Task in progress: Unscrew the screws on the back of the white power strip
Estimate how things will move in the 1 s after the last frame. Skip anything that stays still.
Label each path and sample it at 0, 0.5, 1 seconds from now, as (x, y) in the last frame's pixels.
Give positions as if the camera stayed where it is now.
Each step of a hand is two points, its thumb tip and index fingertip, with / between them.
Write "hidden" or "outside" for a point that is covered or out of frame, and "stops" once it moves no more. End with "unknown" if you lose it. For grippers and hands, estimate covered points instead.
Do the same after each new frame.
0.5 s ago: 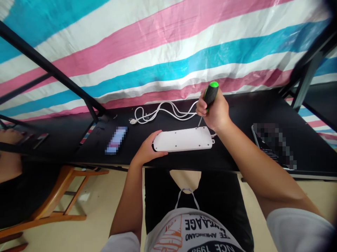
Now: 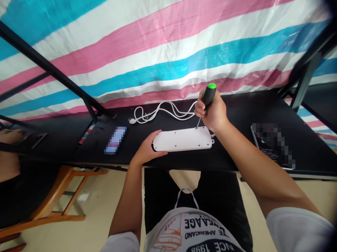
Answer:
green and black screwdriver: (205, 103) (208, 102) (199, 115)
right hand: (209, 77)/(199, 97) (220, 73)/(204, 95) (207, 79)/(195, 111)

